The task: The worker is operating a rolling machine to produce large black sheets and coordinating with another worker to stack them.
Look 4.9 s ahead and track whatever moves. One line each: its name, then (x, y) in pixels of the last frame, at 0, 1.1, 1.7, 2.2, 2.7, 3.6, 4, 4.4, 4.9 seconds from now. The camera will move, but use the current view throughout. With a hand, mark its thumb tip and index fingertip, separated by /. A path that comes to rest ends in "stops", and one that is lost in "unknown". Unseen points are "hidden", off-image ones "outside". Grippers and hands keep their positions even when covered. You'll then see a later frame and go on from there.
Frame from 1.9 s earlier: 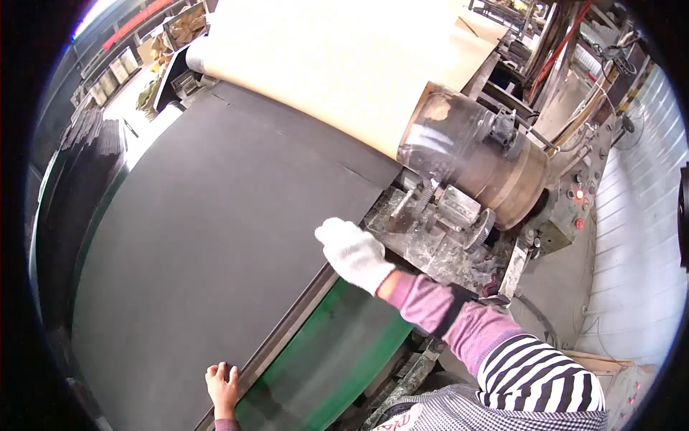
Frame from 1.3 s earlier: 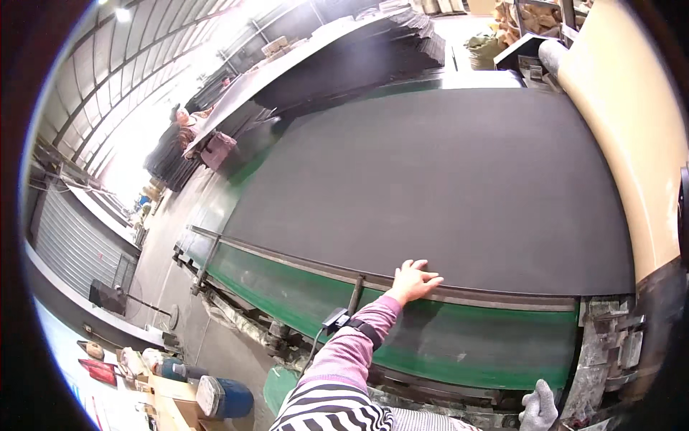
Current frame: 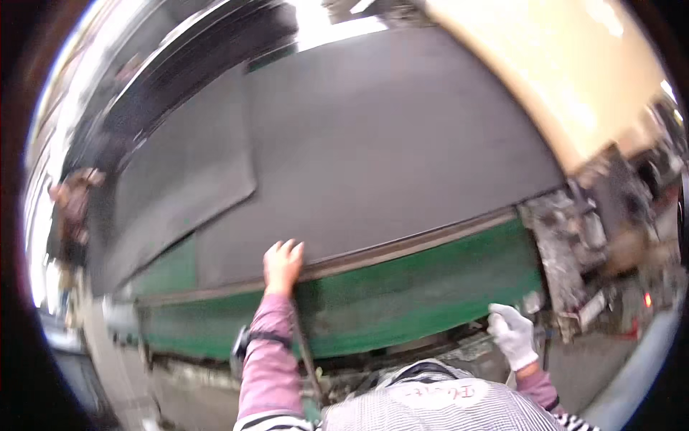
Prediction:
large black sheet: (382, 151) (488, 119) (488, 119) (488, 119) hidden hidden hidden hidden hidden
large black sheet: (178, 178) (218, 178) (297, 155) (343, 146) (412, 130) (420, 118) (423, 120) (427, 112) (422, 109)
left hand: (299, 248)/(292, 241) (239, 272)/(233, 275) (235, 271)/(234, 272) (304, 255)/(299, 258) (381, 230)/(364, 238) (404, 227)/(403, 211) (408, 228)/(412, 213) (387, 227)/(387, 203) (387, 227)/(384, 205)
right hand: (495, 316)/(493, 308) (336, 242)/(338, 224) (433, 208)/(433, 207) (566, 298)/(573, 286) (632, 316)/(634, 313) (649, 288)/(649, 291) stops

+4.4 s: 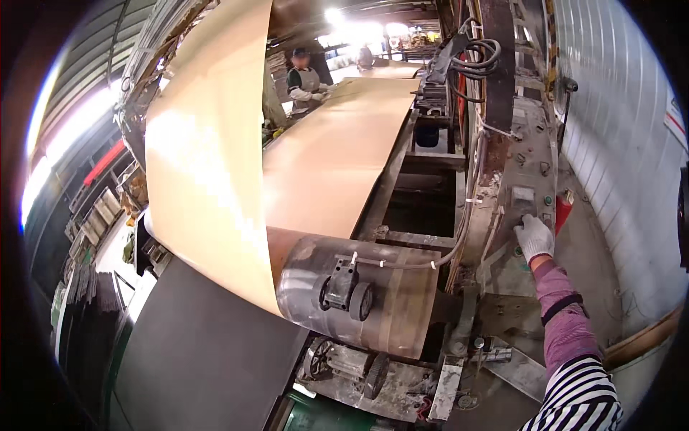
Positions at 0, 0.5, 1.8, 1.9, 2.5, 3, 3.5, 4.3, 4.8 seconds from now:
large black sheet: (205, 356) (200, 357) (218, 359) (220, 363) (214, 346) (214, 346) (214, 346) hidden hidden
large black sheet: outside outside outside outside outside (182, 425) (204, 401) (213, 348) (204, 344)
left hand: outside outside (279, 408)/(269, 403) (278, 405)/(267, 401) outside outside outside outside (250, 414)/(260, 417)
right hand: (520, 225)/(527, 224) (521, 226)/(527, 223) (473, 330)/(474, 308) (356, 401)/(345, 394) (264, 419)/(265, 417) (278, 381)/(280, 377) outside (523, 227)/(530, 227) (521, 228)/(528, 227)

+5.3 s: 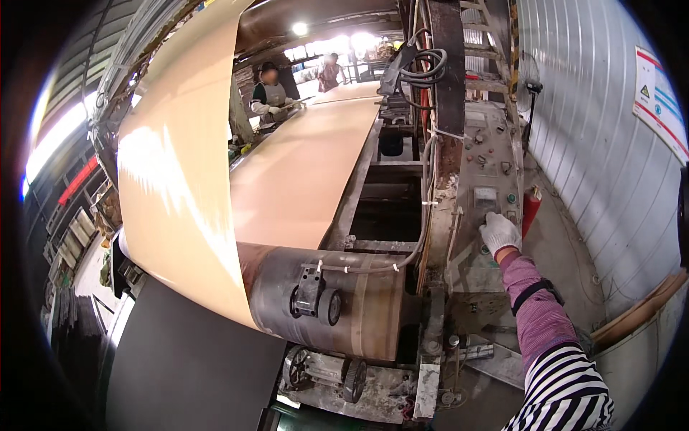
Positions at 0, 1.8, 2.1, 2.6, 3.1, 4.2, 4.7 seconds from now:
large black sheet: (188, 361) (190, 404) (190, 378) (191, 378) (194, 370) (187, 393) (247, 298)
right hand: (483, 227)/(491, 224) (495, 214)/(495, 207) (487, 225)/(493, 221) (487, 226)/(491, 221) (490, 225)/(493, 218) outside outside

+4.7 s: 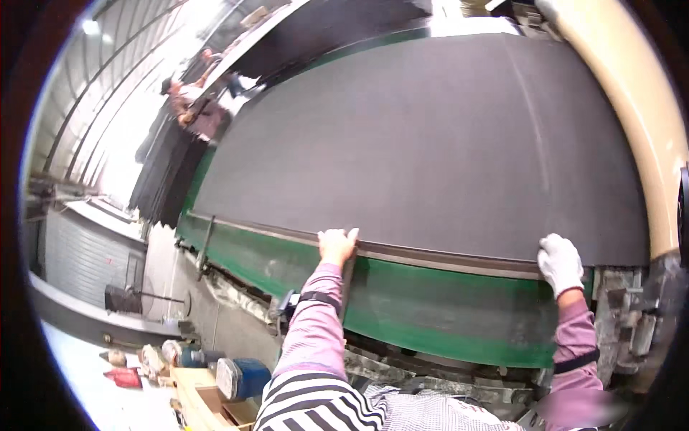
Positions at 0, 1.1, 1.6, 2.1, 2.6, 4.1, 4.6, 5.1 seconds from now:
large black sheet: (371, 145) (484, 149) (540, 158) (588, 151) (600, 161) (532, 146) (533, 144) (535, 155)
left hand: (354, 230)/(342, 234) (411, 240)/(401, 240) (460, 242)/(444, 244) (515, 247)/(491, 242) (543, 233)/(531, 234) (501, 257)/(513, 244) (500, 256)/(512, 244) (497, 253)/(504, 243)
right hand: (546, 250)/(545, 247) (555, 312)/(562, 296) (526, 386)/(540, 371) (552, 405)/(558, 398) unknown

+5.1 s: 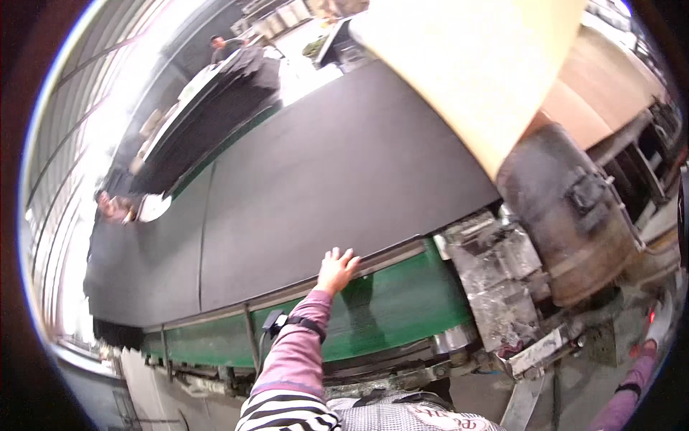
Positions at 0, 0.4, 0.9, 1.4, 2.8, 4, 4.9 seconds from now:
large black sheet: (334, 183) (350, 164) (357, 162) (361, 161) (402, 160) (436, 132) hidden
large black sheet: (145, 264) (145, 264) (145, 264) (145, 264) (145, 264) (293, 209) (295, 203)
left hand: (352, 268)/(356, 258) (352, 258)/(354, 246) (319, 263)/(313, 264) (335, 257)/(330, 260) (384, 250)/(374, 243) (252, 285)/(250, 292) (316, 275)/(307, 279)
right hand: (659, 307)/(667, 295) (645, 350)/(648, 346) (573, 412)/(571, 415) (541, 424)/(537, 429) (514, 428)/(515, 429) outside outside

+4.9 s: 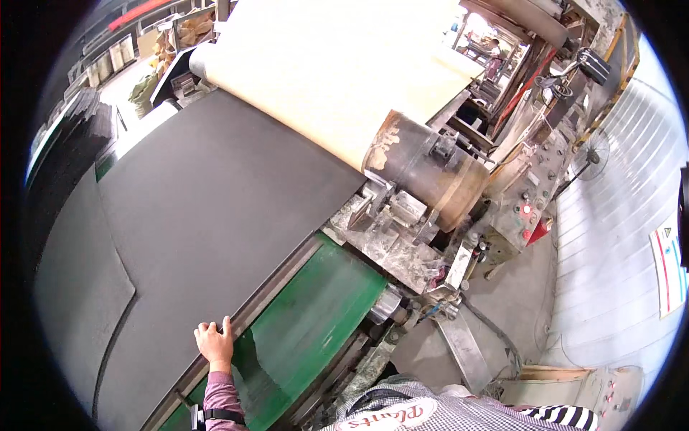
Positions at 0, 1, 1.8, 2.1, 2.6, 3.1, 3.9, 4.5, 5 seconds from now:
large black sheet: (210, 221) (191, 199) (203, 193) (207, 191) (207, 190) (167, 251) (226, 176) (228, 179) (235, 183)
left hand: (226, 320)/(217, 331) (211, 337)/(203, 333) (185, 347)/(181, 351) (210, 339)/(194, 324) (220, 327)/(209, 309) (222, 325)/(212, 323) (187, 339)/(185, 353) (187, 341)/(184, 356) (211, 327)/(208, 326)
right hand: (440, 400)/(440, 399) (429, 388)/(432, 385) (428, 383)/(431, 381) (428, 383)/(430, 381) (430, 381)/(433, 379) (441, 367)/(443, 364) (414, 393)/(416, 392) unknown

